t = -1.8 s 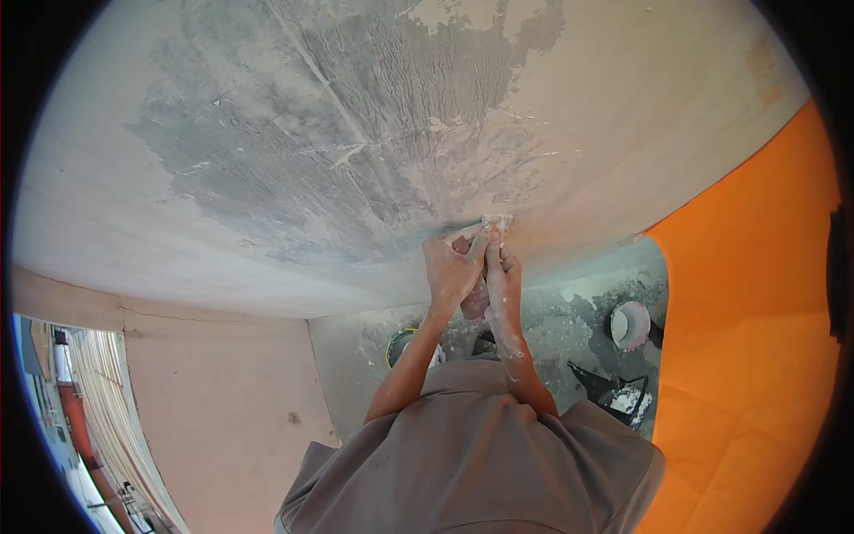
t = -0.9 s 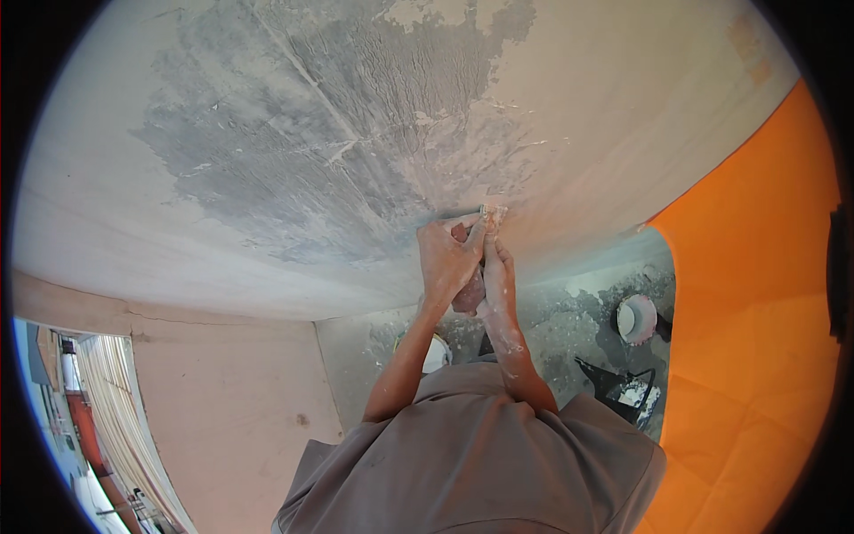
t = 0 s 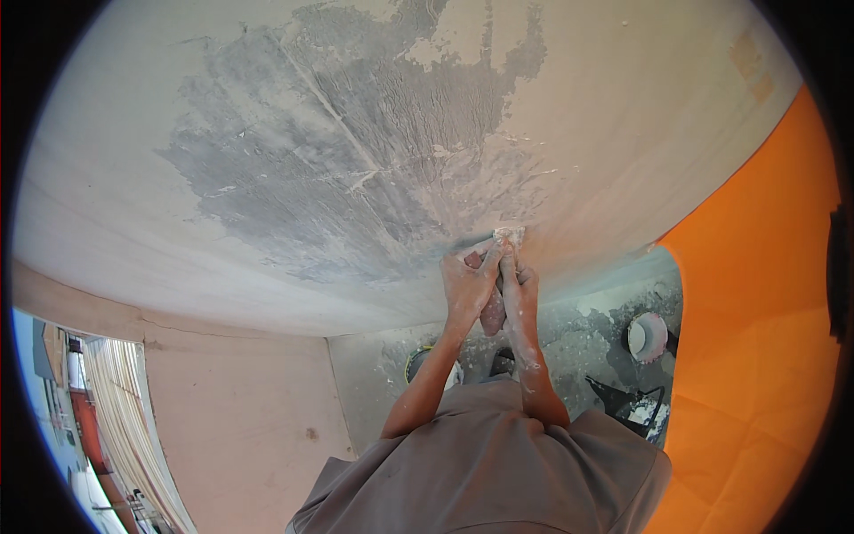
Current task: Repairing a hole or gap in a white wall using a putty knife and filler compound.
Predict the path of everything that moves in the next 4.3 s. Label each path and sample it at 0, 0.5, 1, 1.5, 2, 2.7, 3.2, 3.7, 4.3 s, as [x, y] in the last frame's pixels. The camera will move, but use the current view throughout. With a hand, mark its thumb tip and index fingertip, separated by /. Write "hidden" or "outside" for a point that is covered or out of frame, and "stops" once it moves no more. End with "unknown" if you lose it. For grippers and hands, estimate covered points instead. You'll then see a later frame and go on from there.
left hand: [499, 243]/[499, 252] [500, 249]/[504, 250] [487, 249]/[483, 246] [488, 246]/[491, 247] [486, 241]/[482, 238] [490, 246]/[494, 247] [491, 244]/[499, 250] [492, 240]/[496, 245] [495, 239]/[494, 241]
right hand: [502, 249]/[484, 269] [506, 258]/[501, 279] [495, 256]/[481, 275] [497, 253]/[488, 273] [496, 249]/[470, 259] [499, 251]/[486, 275] [506, 250]/[507, 263] [503, 245]/[485, 266] [502, 245]/[484, 262]

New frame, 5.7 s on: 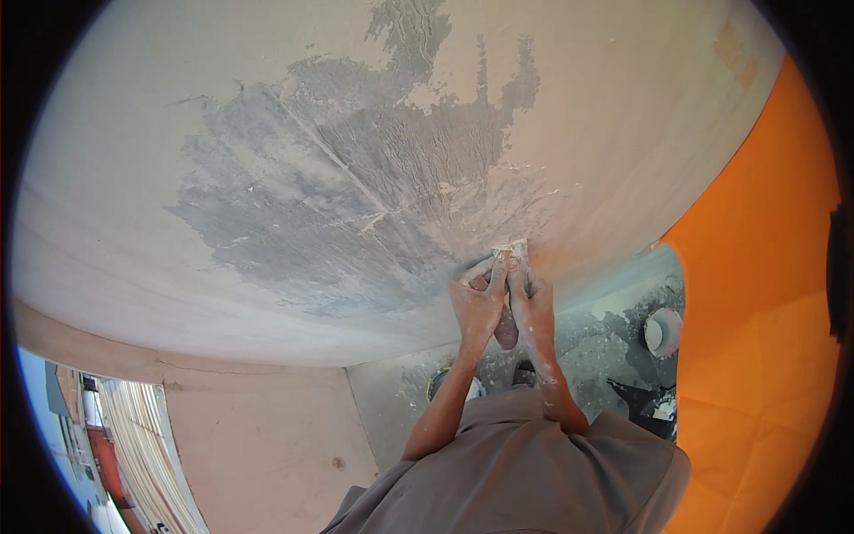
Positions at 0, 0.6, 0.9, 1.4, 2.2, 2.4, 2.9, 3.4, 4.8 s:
narrow metal putty knife: [515, 264] [514, 260] [521, 261] [509, 262] [501, 340] [506, 317] [516, 225] [501, 224] [515, 216]
scraper with reddish-brown handle: [500, 314] [495, 309] [506, 311] [494, 313] [467, 377] [442, 382] [407, 391] [443, 303] [484, 288]
left hand: [504, 261]/[506, 266] [500, 254]/[499, 255] [506, 255]/[513, 257] [500, 253]/[502, 261] [479, 331]/[484, 341] [447, 334]/[457, 333] [405, 338]/[419, 340] [483, 220]/[472, 215] [523, 205]/[520, 210]
right hand: [512, 264]/[499, 276] [509, 262]/[489, 280] [517, 261]/[518, 277] [508, 261]/[490, 285] [510, 353]/[513, 347] [523, 335]/[529, 336] [514, 243]/[502, 267] [510, 231]/[493, 260] [525, 228]/[514, 266]

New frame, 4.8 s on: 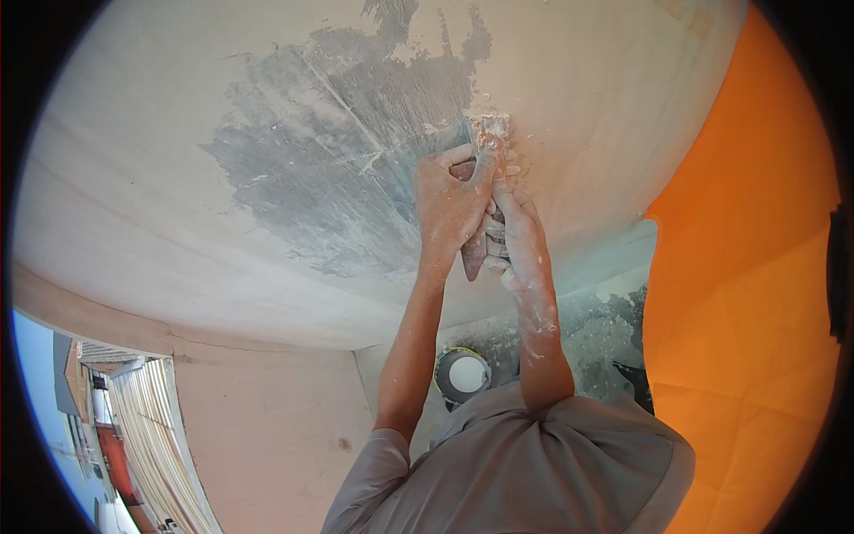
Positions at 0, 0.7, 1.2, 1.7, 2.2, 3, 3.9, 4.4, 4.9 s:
narrow metal putty knife: [495, 160] [491, 150] [505, 151] [496, 144] [510, 143] [512, 133] [506, 123] [522, 128] [532, 123]
scraper with reddish-brown handle: [472, 227] [449, 221] [487, 220] [455, 211] [495, 214] [488, 203] [472, 195] [507, 198] [539, 198]
left hand: [501, 150]/[502, 158] [497, 132]/[490, 152] [511, 130]/[516, 136] [498, 124]/[494, 142] [515, 123]/[520, 127] [519, 118]/[518, 127] [508, 104]/[510, 122] [523, 104]/[530, 112] [534, 103]/[541, 105]
right hand: [504, 169]/[496, 203] [489, 161]/[484, 191] [513, 151]/[505, 188] [497, 147]/[488, 178] [517, 145]/[511, 182] [522, 132]/[515, 169] [509, 125]/[498, 162] [529, 124]/[526, 164] [541, 125]/[537, 168]

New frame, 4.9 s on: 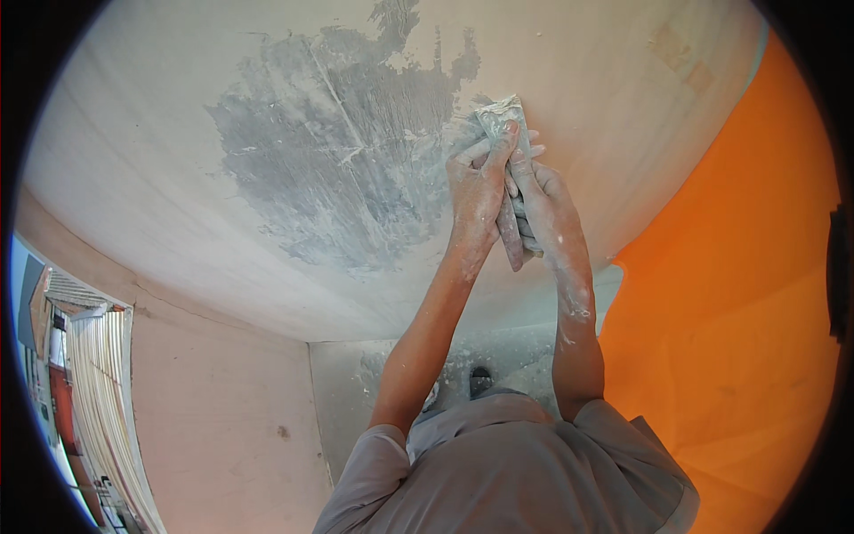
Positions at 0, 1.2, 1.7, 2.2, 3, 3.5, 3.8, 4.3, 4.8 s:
narrow metal putty knife: [512, 147] [530, 100] [494, 245] [513, 295] [525, 315] [509, 298] [493, 287] [466, 284] [462, 277]
scraper with reddish-brown handle: [504, 218] [522, 181] [455, 298] [378, 394] [351, 424] [403, 391] [452, 351] [458, 326] [448, 318]
left hand: [517, 129]/[526, 132] [535, 80]/[542, 98] [491, 245]/[492, 253] [389, 352]/[398, 353] [338, 381]/[350, 383] [424, 338]/[433, 338] [474, 292]/[478, 290] [465, 275]/[471, 277] [458, 270]/[463, 274]
right hand: [520, 150]/[509, 189] [536, 103]/[522, 149] [507, 250]/[493, 288] [528, 292]/[491, 317] [520, 321]/[514, 325] [514, 289]/[495, 313] [500, 279]/[484, 305] [466, 283]/[463, 301] [460, 277]/[447, 294]

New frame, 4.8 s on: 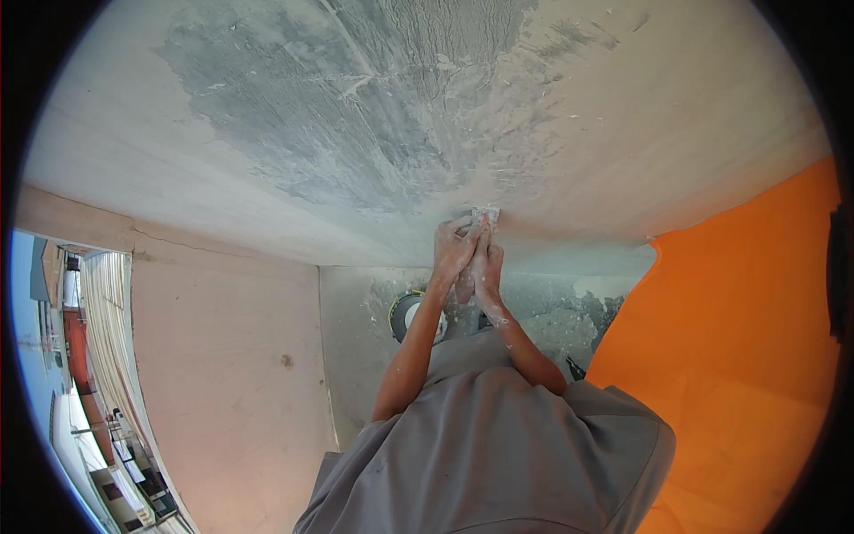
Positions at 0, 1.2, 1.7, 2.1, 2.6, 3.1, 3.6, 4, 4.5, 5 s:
narrow metal putty knife: [486, 228] [493, 232] [485, 229] [498, 231] [485, 229] [486, 229] [504, 229] [499, 229] stops
scraper with reddish-brown handle: [464, 274] [478, 272] [464, 272] [481, 261] [467, 270] [463, 268] [492, 267] [481, 267] [466, 268] [480, 268]
left hand: [483, 221]/[488, 225] [487, 222]/[498, 225] [483, 221]/[491, 226] [488, 220]/[500, 222] [482, 220]/[489, 224] [486, 220]/[491, 228] [497, 220]/[510, 220] [491, 219]/[502, 222] stops
right hand: [484, 228]/[466, 244] [492, 232]/[489, 244] [484, 228]/[473, 242] [495, 230]/[497, 241] [485, 229]/[478, 245] [484, 227]/[471, 245] [502, 229]/[509, 238] [497, 229]/[496, 246] [487, 226]/[477, 241] [494, 227]/[493, 241]

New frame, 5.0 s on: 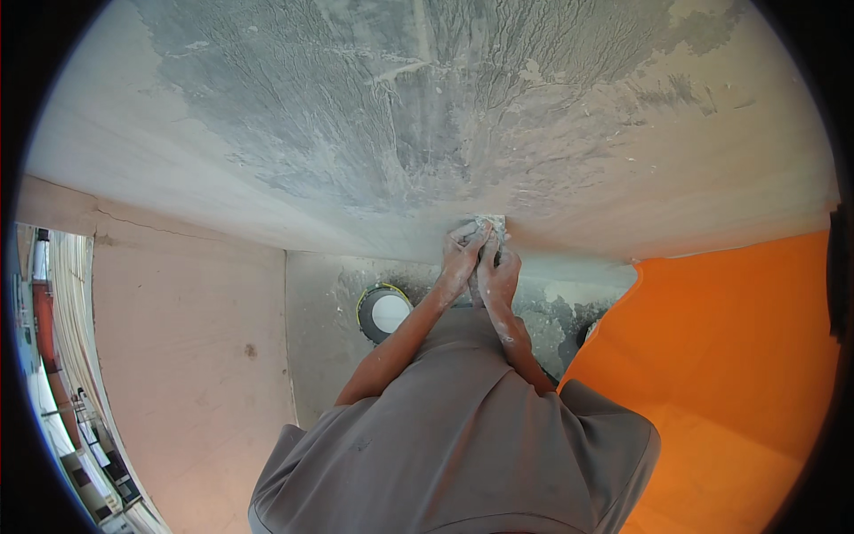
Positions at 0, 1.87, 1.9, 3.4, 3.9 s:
scraper with reddish-brown handle: [474, 279] [469, 276] [469, 277] [479, 274] [457, 273]
right hand: [492, 236]/[487, 250] [487, 234]/[476, 250] [487, 234]/[475, 251] [496, 235]/[490, 253] [485, 231]/[458, 246]

